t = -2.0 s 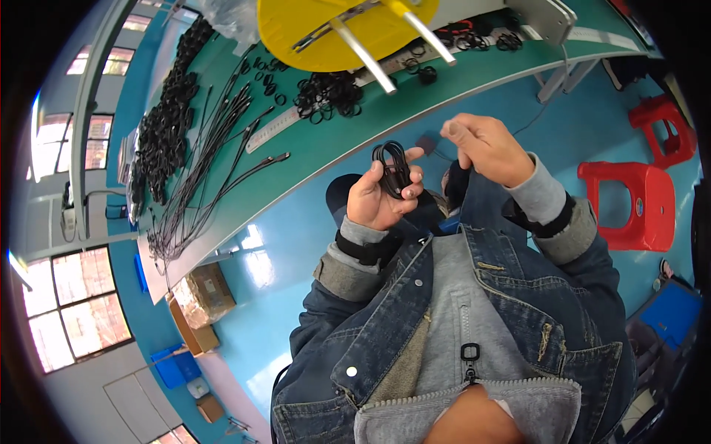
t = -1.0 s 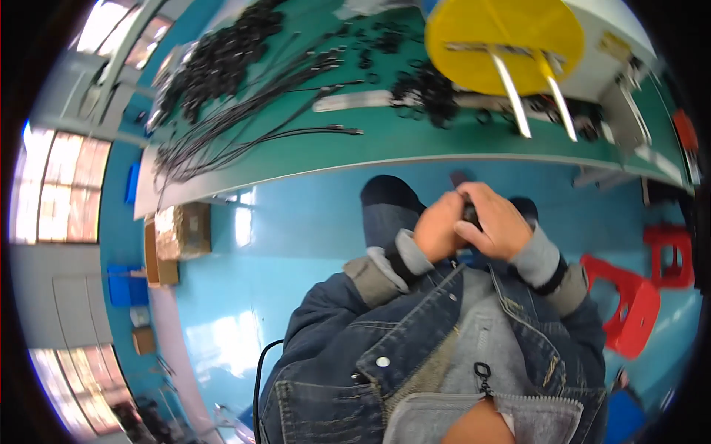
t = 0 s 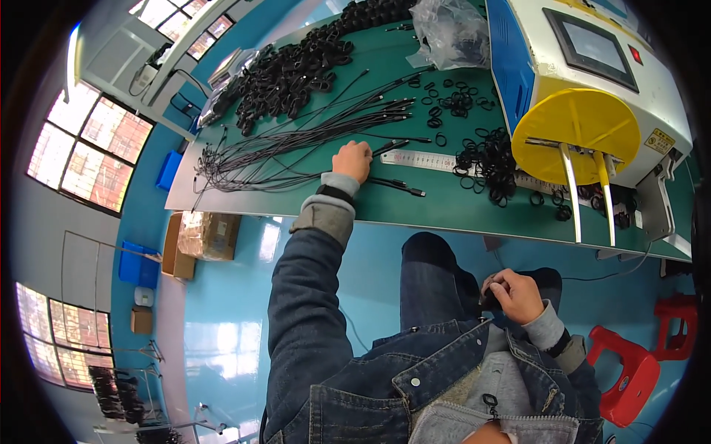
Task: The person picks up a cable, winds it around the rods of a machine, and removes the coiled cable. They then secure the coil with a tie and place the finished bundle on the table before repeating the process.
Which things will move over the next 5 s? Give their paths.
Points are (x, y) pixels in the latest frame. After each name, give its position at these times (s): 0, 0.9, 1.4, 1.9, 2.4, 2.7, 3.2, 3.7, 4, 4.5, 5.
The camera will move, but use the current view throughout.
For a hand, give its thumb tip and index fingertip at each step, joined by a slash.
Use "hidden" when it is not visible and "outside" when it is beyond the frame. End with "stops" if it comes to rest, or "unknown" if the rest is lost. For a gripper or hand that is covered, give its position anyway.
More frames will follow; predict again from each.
black cable: (375, 152) (523, 249) (576, 173) (566, 152) (574, 186) (573, 193) (584, 203) (576, 201) (576, 198) (582, 199) (545, 267)
left hand: (374, 161)/(368, 157) (505, 233)/(523, 232) (548, 174)/(548, 165) (544, 157)/(542, 150) (547, 194)/(555, 179) (545, 205)/(556, 188) (573, 217)/(581, 202) (559, 202)/(569, 143) (568, 211)/(571, 168) (581, 214)/(574, 195) (559, 279)/(566, 259)
right hand: (495, 286)/(500, 283) (583, 281)/(609, 262) (602, 202)/(609, 199) (588, 176)/(596, 181) (590, 264)/(590, 266) (586, 266)/(586, 268) (588, 230)/(593, 234) (577, 213)/(609, 169) (569, 219)/(587, 172) (574, 205)/(591, 199) (552, 262)/(560, 252)

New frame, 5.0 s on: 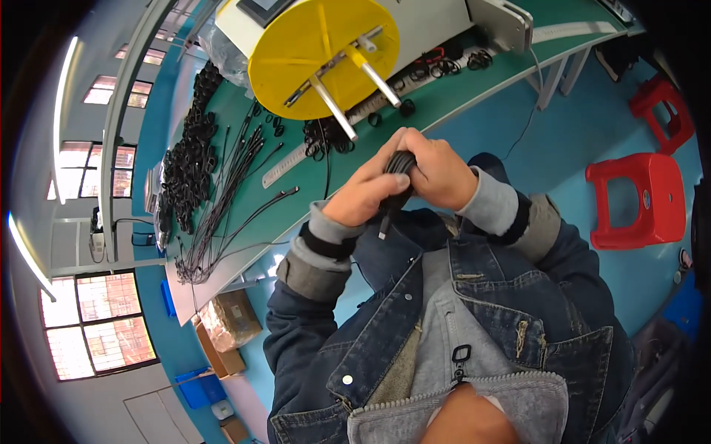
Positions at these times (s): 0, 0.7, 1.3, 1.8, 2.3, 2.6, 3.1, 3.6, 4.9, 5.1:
black cable: (399, 172) (412, 197) (408, 197) (418, 212) (413, 227) (415, 230) (419, 216) (425, 185) (400, 95) (391, 101)
black elastic band: hidden hidden hidden hidden hidden hidden hidden (462, 63) (432, 83) (451, 70)
left hand: (406, 174)/(413, 150) (423, 213)/(419, 209) (401, 168)/(420, 164) (436, 230)/(430, 224) (426, 241)/(419, 236) (424, 254)/(416, 248) (428, 231)/(426, 231) (448, 193)/(444, 198) (423, 93)/(420, 95) (417, 97)/(412, 100)
right hand: (398, 164)/(399, 150) (416, 198)/(418, 188) (413, 179)/(417, 174) (414, 211)/(419, 202) (419, 229)/(423, 218) (419, 226)/(424, 218) (429, 222)/(427, 209) (456, 63)/(458, 64) (433, 79)/(437, 86) (445, 66)/(446, 72)

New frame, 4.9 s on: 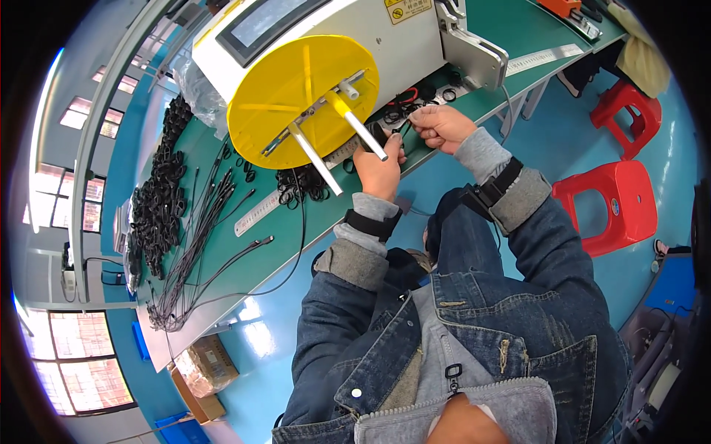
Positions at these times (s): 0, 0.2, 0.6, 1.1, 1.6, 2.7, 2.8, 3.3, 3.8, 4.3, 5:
black cable: (374, 137) (365, 143) (365, 138) (364, 140) (372, 147) (382, 139) (372, 137) (388, 130) (375, 163) (374, 233) (391, 239)
black elastic band: (405, 123) (425, 108) (404, 121) (416, 117) (409, 129) (408, 142) (412, 132) (443, 126) (410, 168) (401, 208) (395, 234)
left hand: (397, 135)/(394, 136) (391, 138)/(386, 141) (391, 139)/(386, 139) (383, 141)/(374, 140) (385, 143)/(366, 136) (408, 147)/(403, 143) (403, 142)/(398, 139) (388, 123)/(383, 120) (404, 165)/(400, 167) (394, 248)/(391, 242) (405, 261)/(412, 236)
right hand: (407, 119)/(410, 126) (418, 105)/(419, 111) (407, 116)/(410, 123) (421, 115)/(418, 122) (413, 123)/(410, 127) (410, 138)/(408, 142) (415, 131)/(414, 138) (444, 118)/(442, 127) (417, 152)/(415, 157) (404, 222)/(400, 211) (405, 225)/(400, 214)

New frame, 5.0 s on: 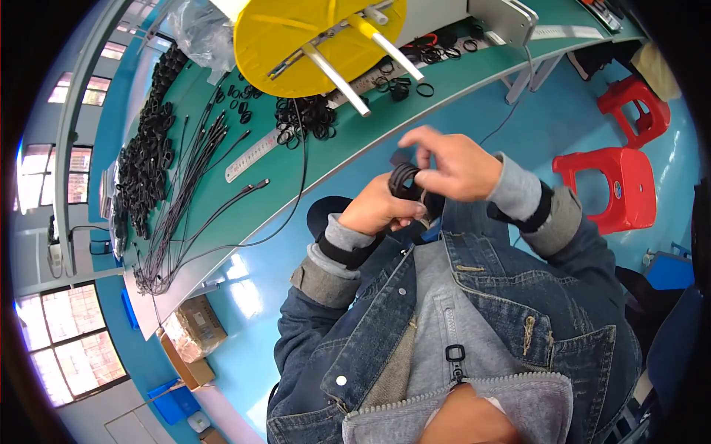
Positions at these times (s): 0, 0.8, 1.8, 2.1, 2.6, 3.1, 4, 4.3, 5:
black cable: (404, 183) (413, 178) (417, 186) (414, 188) (423, 192) (426, 195) (419, 188) (421, 189) (419, 208)
left hand: (419, 208)/(425, 183) (410, 201)/(415, 180) (414, 203)/(419, 196) (404, 197)/(406, 197) (425, 212)/(419, 206) (425, 218)/(425, 213) (409, 192)/(409, 190) (413, 194)/(412, 187) (439, 229)/(435, 223)
right hand: (421, 168)/(417, 156) (418, 159)/(416, 159) (432, 174)/(426, 171) (432, 180)/(424, 175) (428, 175)/(420, 171) (433, 185)/(417, 181) (437, 182)/(428, 165) (439, 180)/(429, 163) (417, 196)/(411, 184)

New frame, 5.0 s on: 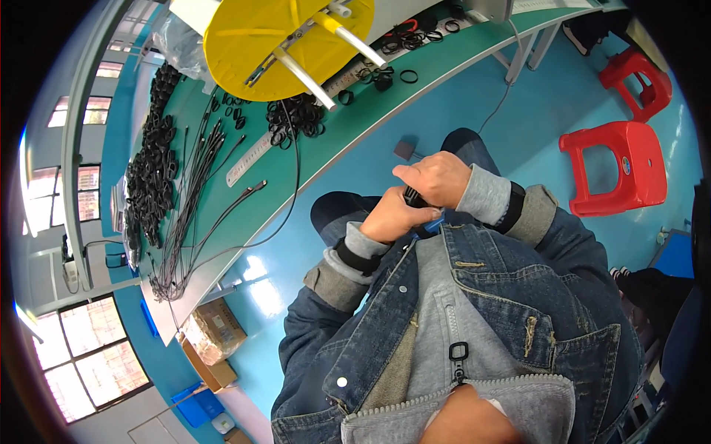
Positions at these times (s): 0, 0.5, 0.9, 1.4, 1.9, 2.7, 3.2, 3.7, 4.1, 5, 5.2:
black cable: (414, 196) (413, 198) (412, 194) (411, 187) (410, 187) (378, 182) (379, 184) (370, 196) (356, 209) (141, 197) hidden
left hand: (437, 217)/(433, 211) (412, 185)/(421, 197) (430, 216)/(429, 210) (419, 199)/(409, 189) (416, 193)/(404, 185) (359, 173)/(397, 183) (403, 195)/(404, 196) (403, 200)/(386, 193) (388, 198)/(378, 200) (167, 183)/(170, 182) (234, 153)/(233, 157)
right hand: (411, 185)/(404, 173) (412, 176)/(397, 160) (412, 180)/(410, 174) (410, 198)/(403, 172) (391, 201)/(408, 179) (381, 202)/(378, 194) (392, 181)/(383, 161) (373, 199)/(373, 180) (364, 202)/(375, 193) (382, 185)/(386, 185) (388, 185)/(393, 184)

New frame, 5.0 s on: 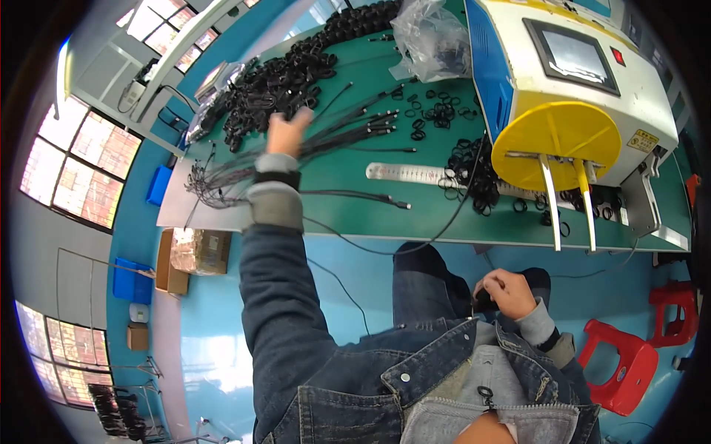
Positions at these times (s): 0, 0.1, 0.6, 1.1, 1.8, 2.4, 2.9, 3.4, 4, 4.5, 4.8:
black cable: (372, 251) (372, 251) (450, 191) (379, 165) (550, 195) (546, 228) (544, 168) (538, 159) (542, 172) (549, 189) (556, 189)
left hand: (323, 120)/(323, 121) (402, 157)/(395, 157) (457, 202)/(447, 195) (398, 158)/(399, 147) (488, 165)/(497, 156) (538, 236)/(542, 223) (535, 179)/(534, 172) (529, 174)/(528, 165) (524, 188)/(525, 174) (535, 220)/(539, 203) (561, 220)/(567, 204)
right hand: (488, 283)/(487, 283) (489, 285)/(490, 285) (496, 292)/(497, 291) (486, 301)/(489, 300) (601, 267)/(621, 246) (595, 231)/(605, 216) (574, 188)/(581, 182) (571, 238)/(573, 241) (556, 288)/(555, 290) (551, 288)/(551, 291) (557, 278)/(556, 280)

